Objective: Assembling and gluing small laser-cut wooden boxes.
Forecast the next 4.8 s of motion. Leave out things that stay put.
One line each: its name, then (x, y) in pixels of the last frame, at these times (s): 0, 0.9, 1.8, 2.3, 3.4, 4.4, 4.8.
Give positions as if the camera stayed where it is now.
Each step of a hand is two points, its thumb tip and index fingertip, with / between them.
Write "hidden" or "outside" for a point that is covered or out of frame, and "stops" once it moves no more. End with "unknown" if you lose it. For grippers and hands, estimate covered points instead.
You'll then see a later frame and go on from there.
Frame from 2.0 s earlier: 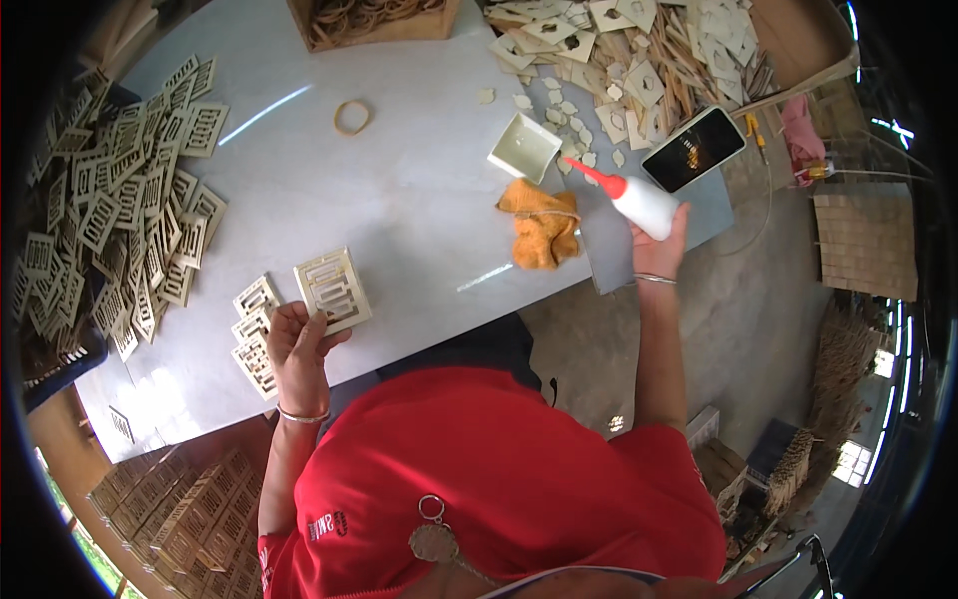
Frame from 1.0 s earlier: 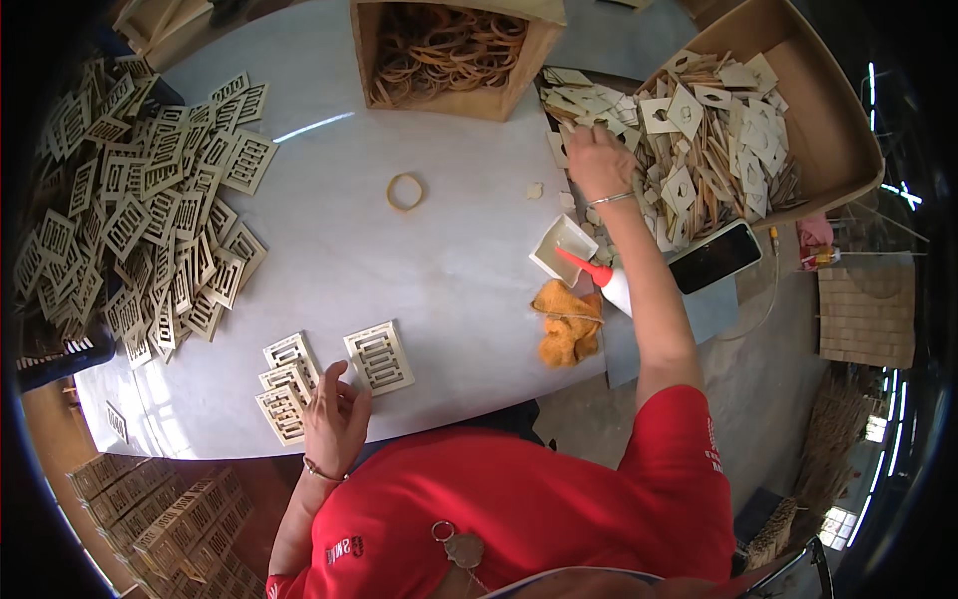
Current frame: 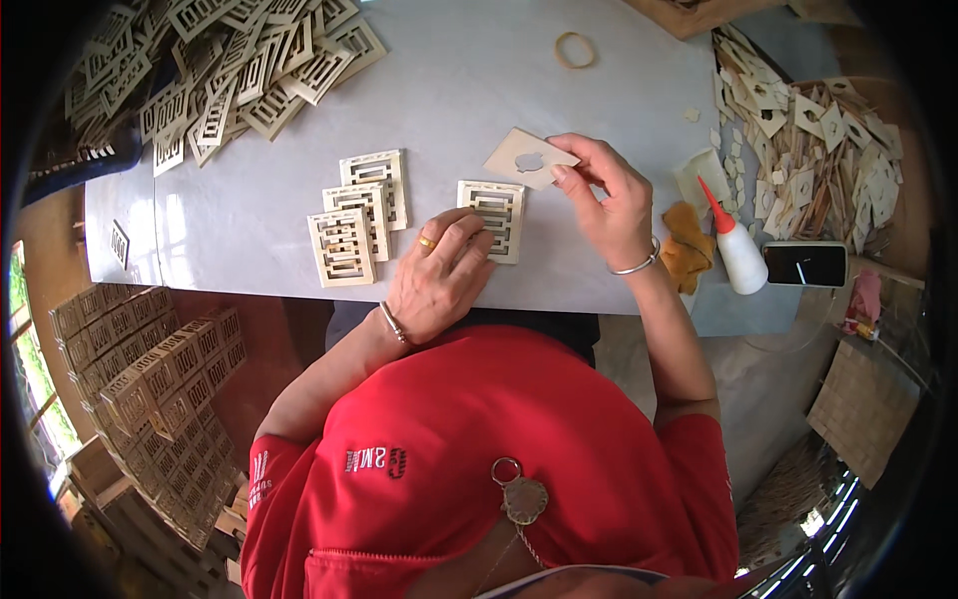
wooden panel with lantern-shaped hole: (530, 160) (500, 180) (495, 181) (490, 180) (477, 187) (505, 183) (516, 181)
slotted wooden panel: (341, 247) (341, 247) (345, 245) (407, 235) (459, 229) stops
slotted wooden panel: (361, 205) (361, 205) (361, 205) (361, 205) (361, 205) (531, 240) (576, 227)
left hand: (483, 263)/(492, 235) (486, 265)/(495, 237) (345, 248)/(312, 243) (382, 216)/(371, 233) (457, 222)/(436, 222) (517, 285)/(515, 172) (504, 183)/(469, 136)
right hand: (565, 162)/(562, 138) (542, 180)/(522, 162) (526, 188)/(524, 188) (519, 187)/(524, 183) (509, 194)/(511, 188) (531, 298)/(525, 271) (572, 249)/(569, 256)

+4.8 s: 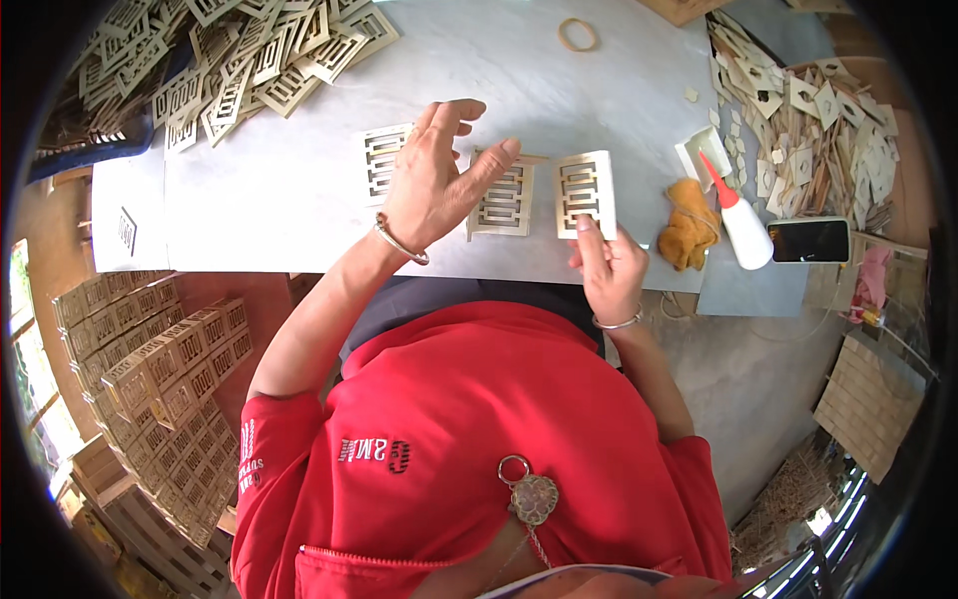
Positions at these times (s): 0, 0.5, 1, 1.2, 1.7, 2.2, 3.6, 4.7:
slotted wooden panel: (473, 202) (473, 202) (473, 202) (473, 202) (473, 202) hidden (466, 177) hidden
slotted wooden panel: (584, 195) (550, 200) (540, 200) (535, 199) (528, 196) (528, 196) hidden hidden
slotted wooden panel: (383, 162) (383, 162) (383, 162) (383, 162) (393, 154) (558, 158) (508, 193) (509, 238)
left hand: (513, 152)/(478, 112) (511, 152)/(492, 135) (519, 158)/(499, 134) (510, 158)/(481, 123) (408, 197)/(384, 112) (545, 251)/(519, 108) (473, 205)/(469, 180) (468, 239)/(462, 236)
right hand: (581, 221)/(577, 229) (537, 234)/(551, 238) (527, 234)/(543, 232) (524, 245)/(543, 223) (597, 242)/(616, 192) (545, 258)/(570, 128) (544, 245)/(541, 156) (553, 240)/(538, 222)

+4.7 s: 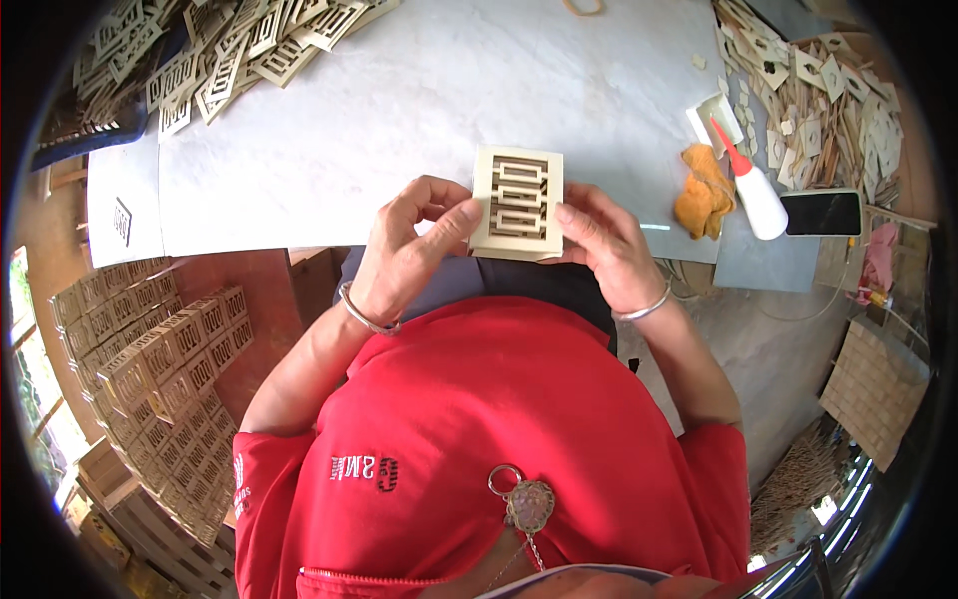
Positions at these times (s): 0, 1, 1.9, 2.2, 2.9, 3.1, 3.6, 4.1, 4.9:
wooden panel with lantern-shaped hole: hidden (507, 133) (507, 144) (504, 118) stops
slotted wooden panel: hidden (477, 130) (476, 146) (469, 117) (473, 104) stops
slotted wooden panel: hidden (550, 138) (552, 145) (554, 120) (548, 107) stops
slotted wooden panel: (518, 199) (517, 110) (518, 121) (514, 94) (507, 98) stops
tan rubber band: (584, 4) (584, 4) (584, 4) (584, 4) (574, 2) outside (514, 73) (507, 91) hidden
left hand: (475, 201)/(468, 202) (468, 128)/(464, 103) (467, 196)/(474, 109) (461, 169)/(466, 83) (430, 122)/(413, 41) (494, 31)/outside (421, 73)/(389, 83) (427, 138)/(426, 132) (442, 143)/(445, 109)
right hand: (565, 200)/(547, 186) (571, 118)/(554, 115) (548, 197)/(548, 103) (546, 176)/(549, 79) (585, 25)/(583, 7) (575, 13)/(582, 4) (600, 116)/(643, 126) (560, 166)/(571, 154) outside

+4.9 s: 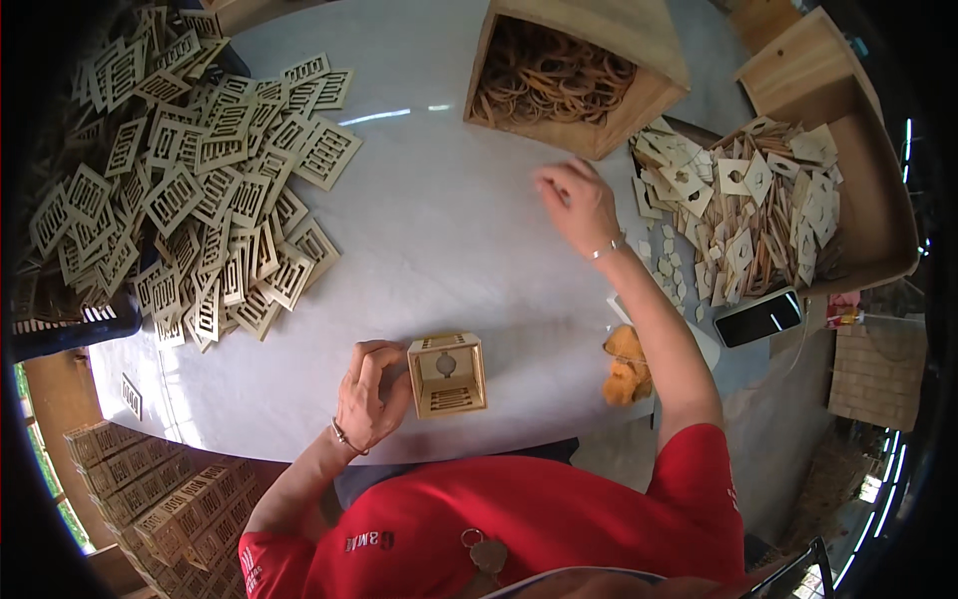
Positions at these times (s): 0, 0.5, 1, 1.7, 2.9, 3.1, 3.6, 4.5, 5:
tan rubber band: hidden hidden (479, 258) (452, 378) (447, 342) (447, 338) (449, 346) (447, 338) (446, 333)
left hand: (402, 378)/(399, 355) (385, 370)/(385, 355) (418, 324)/(402, 276) (421, 417)/(395, 380) (432, 412)/(415, 385) (409, 377)/(406, 363) (414, 363)/(406, 342) (423, 404)/(411, 339) (424, 404)/(410, 336)
right hand: (538, 187)/(535, 182) (510, 131)/(518, 128) (499, 270)/(500, 264) (503, 405)/(522, 371) (494, 397)/(500, 369) (498, 356)/(496, 348) (487, 339)/(486, 327) (486, 390)/(475, 331) (486, 387)/(475, 327)

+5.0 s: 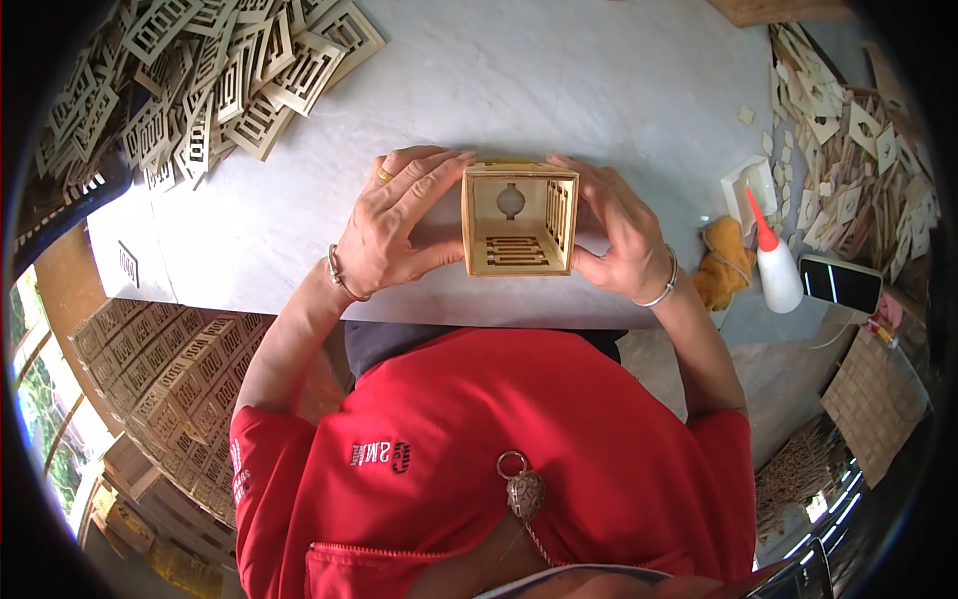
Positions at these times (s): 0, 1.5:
slotted wooden panel: (518, 166) (184, 442)
left hand: (470, 252)/(467, 158) (194, 451)/(191, 454)
right hand: (553, 244)/(561, 161) (546, 226)/(527, 152)

